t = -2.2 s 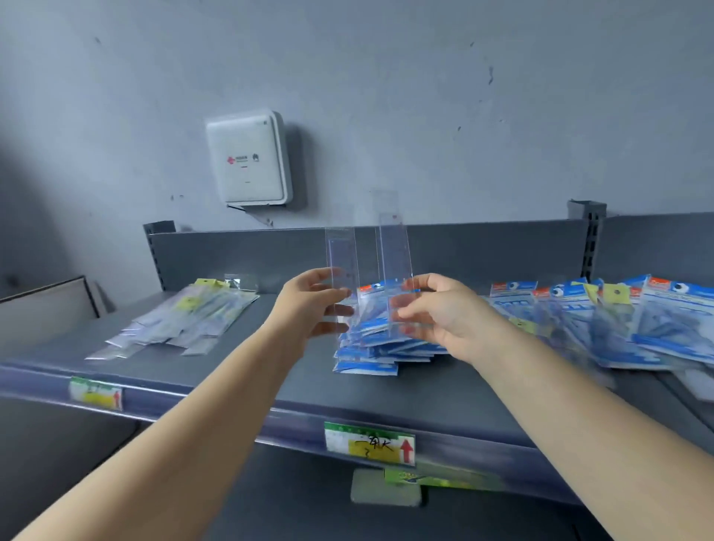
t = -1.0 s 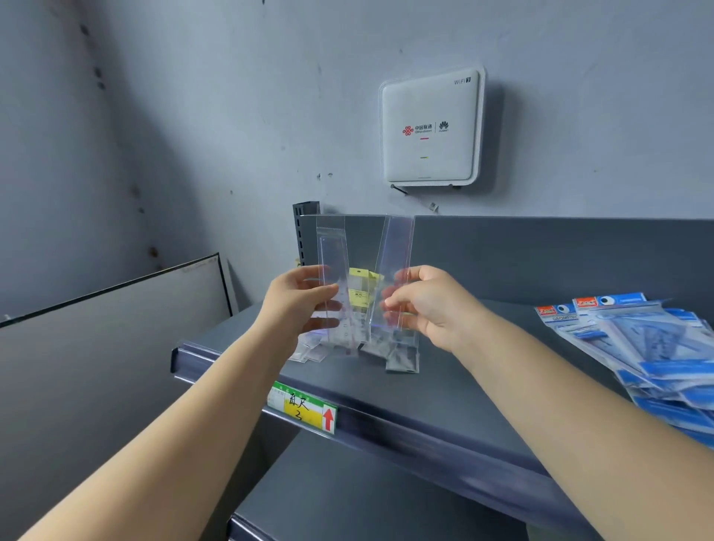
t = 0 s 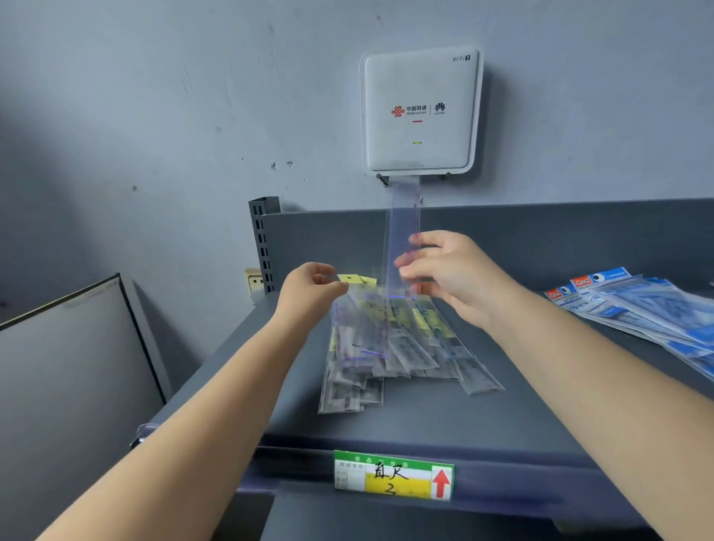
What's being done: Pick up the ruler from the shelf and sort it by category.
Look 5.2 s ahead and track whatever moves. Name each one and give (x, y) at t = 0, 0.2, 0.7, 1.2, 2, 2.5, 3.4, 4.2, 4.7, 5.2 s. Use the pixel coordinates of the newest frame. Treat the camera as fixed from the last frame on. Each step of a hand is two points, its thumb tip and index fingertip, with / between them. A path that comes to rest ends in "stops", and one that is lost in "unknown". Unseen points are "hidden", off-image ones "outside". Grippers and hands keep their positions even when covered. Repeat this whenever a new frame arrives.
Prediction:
clear purple-tinted ruler in sleeve: (402, 238) (392, 321) hidden hidden hidden hidden hidden hidden hidden hidden
clear ruler with blue markings: hidden hidden hidden hidden hidden hidden outside outside (563, 310) (396, 305)
clear ruler with blue markings: hidden hidden hidden hidden hidden hidden outside outside (664, 300) (477, 304)
left hand: (345, 280)/(336, 267) (341, 276)/(340, 263) (536, 290)/(525, 264) outside outside outside outside outside (579, 318)/(568, 294) (406, 314)/(396, 293)
right hand: (402, 275)/(405, 244) (410, 296)/(416, 260) (609, 295)/(597, 279) outside outside outside outside outside (643, 305)/(631, 274) (469, 308)/(466, 281)

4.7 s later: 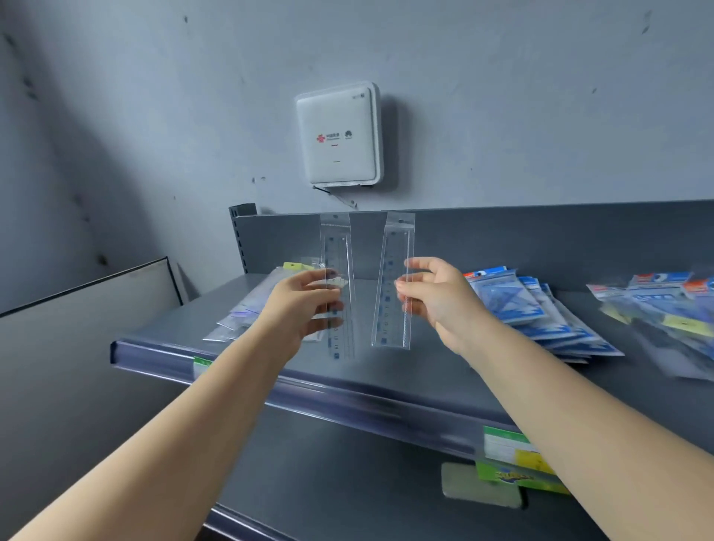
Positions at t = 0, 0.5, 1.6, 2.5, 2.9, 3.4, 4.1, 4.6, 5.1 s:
clear ruler with blue markings: (337, 286) (259, 279) (268, 296) hidden hidden hidden hidden hidden hidden
clear ruler with blue markings: (394, 281) (298, 280) (272, 238) (283, 293) hidden hidden hidden hidden hidden
left hand: (340, 291)/(343, 275) (259, 284)/(260, 271) (244, 259)/(246, 250) (392, 294)/(394, 280) (594, 337)/(585, 310) outside outside/(694, 301) (701, 297)/(704, 284) outside
right hand: (397, 286)/(400, 264) (303, 284)/(309, 266) (282, 236)/(301, 218) (423, 303)/(435, 289) (654, 348)/(663, 323) outside outside outside outside

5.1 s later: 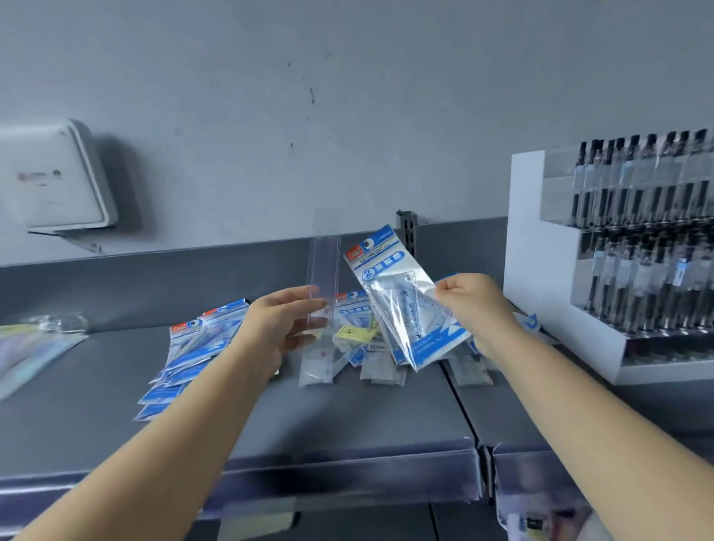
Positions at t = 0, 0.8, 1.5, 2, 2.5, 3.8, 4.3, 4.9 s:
clear straight ruler in sleeve: (321, 301) (144, 327) outside outside hidden hidden hidden hidden
blue triangle ruler set pack: (404, 297) (259, 301) (215, 345) stops
blue triangle ruler set pack: (359, 323) (359, 323) (359, 323) (359, 323) (359, 323) (359, 323) (359, 323) (400, 306)
clear purple-edged ruler in sleeve: hidden hidden hidden hidden hidden (443, 318) (443, 318) (473, 309)
left hand: (324, 304)/(323, 289) (155, 357)/(154, 342) outside outside outside (378, 340)/(372, 326) (420, 330)/(385, 309) (395, 318)/(373, 289)
right hand: (435, 288)/(428, 293) (284, 314)/(279, 313) (36, 331)/(35, 321) outside outside/(10, 333) (439, 353)/(451, 347) (424, 320)/(462, 322) (468, 343)/(479, 325)

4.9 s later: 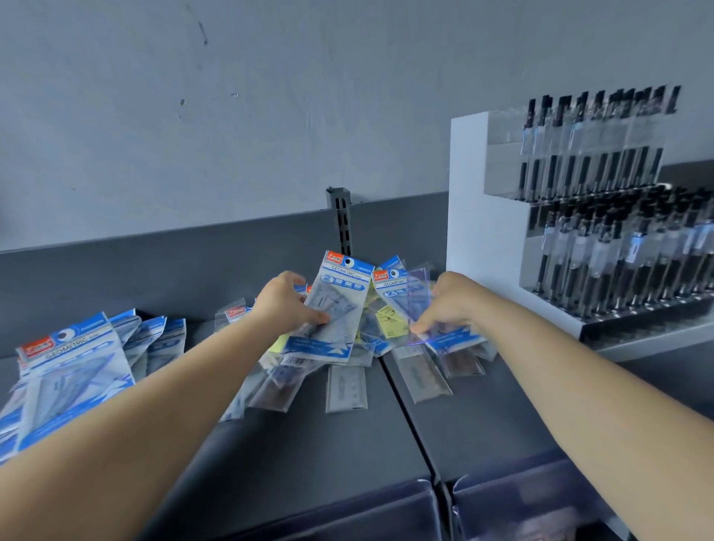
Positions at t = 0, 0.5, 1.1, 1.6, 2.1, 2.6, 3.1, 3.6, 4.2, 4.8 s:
blue triangle ruler set pack: (332, 308) (269, 278) (64, 303) (74, 378) stops
clear purple-edged ruler in sleeve: (418, 301) (368, 267) (145, 320) outside outside outside outside hidden hidden hidden
left hand: (331, 316)/(304, 283) (253, 299)/(263, 286) (51, 333)/(56, 314) outside outside outside outside (146, 399)/(157, 371) (334, 343)/(331, 323) (375, 372)/(392, 366)
right hand: (414, 338)/(424, 316) (382, 313)/(369, 295) (171, 376)/(162, 335) outside outside outside outside (183, 429)/(209, 385) (418, 352)/(422, 330) (418, 333)/(426, 284)

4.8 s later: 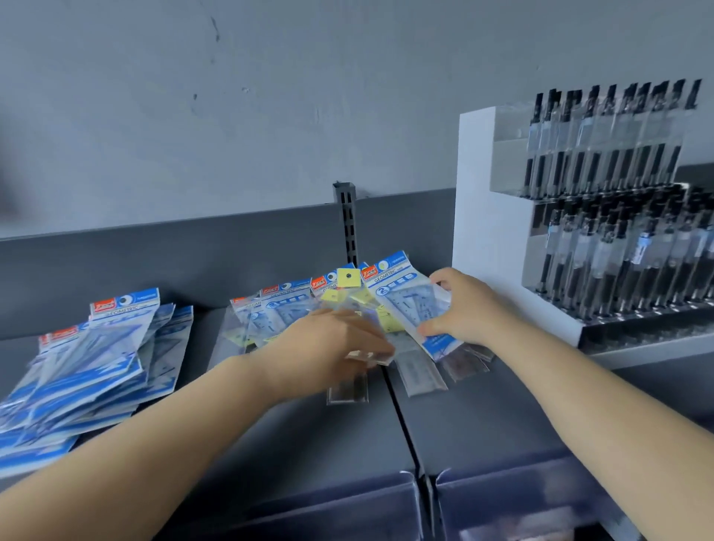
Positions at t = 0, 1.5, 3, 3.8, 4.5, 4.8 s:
transparent ruler in sleeve: (363, 329) (139, 343) outside hidden hidden hidden
blue triangle ruler set pack: (415, 305) (247, 310) (86, 345) stops
left hand: (370, 365)/(388, 360) (156, 386)/(126, 358) outside outside (65, 422)/(86, 371) (207, 389)/(213, 350)
right hand: (417, 328)/(428, 281) (287, 338)/(265, 323) outside outside (88, 431)/(127, 397) (252, 408)/(278, 369)

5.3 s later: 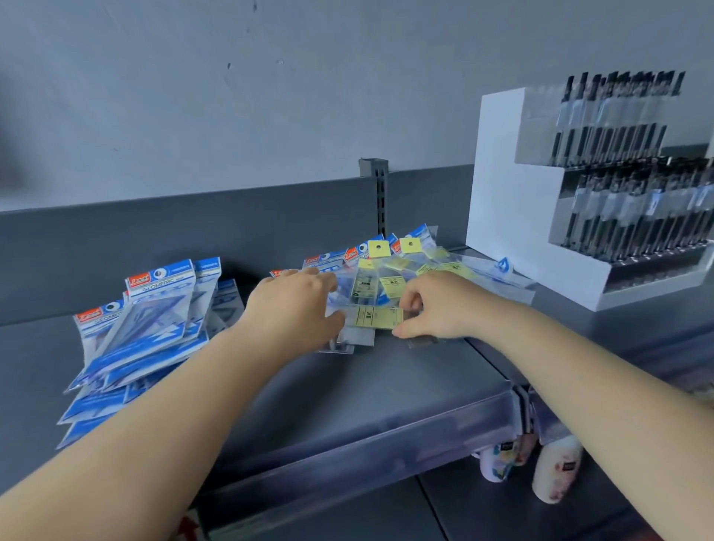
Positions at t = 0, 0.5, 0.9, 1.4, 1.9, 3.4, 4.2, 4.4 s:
clear ruler with yellow label: (382, 318) (405, 254) (416, 228) (401, 243) (188, 303) outside outside outside
clear ruler with yellow label: (364, 294) (364, 294) (359, 292) (316, 273) (65, 307) outside outside hidden
left hand: (346, 299)/(340, 276) (347, 272)/(336, 251) (369, 306)/(341, 308) (307, 292)/(304, 286) (31, 335)/(91, 330) outside outside outside
right hand: (392, 332)/(409, 322) (426, 269)/(414, 255) (441, 262)/(423, 237) (411, 261)/(402, 234) (189, 322)/(172, 291) outside outside outside

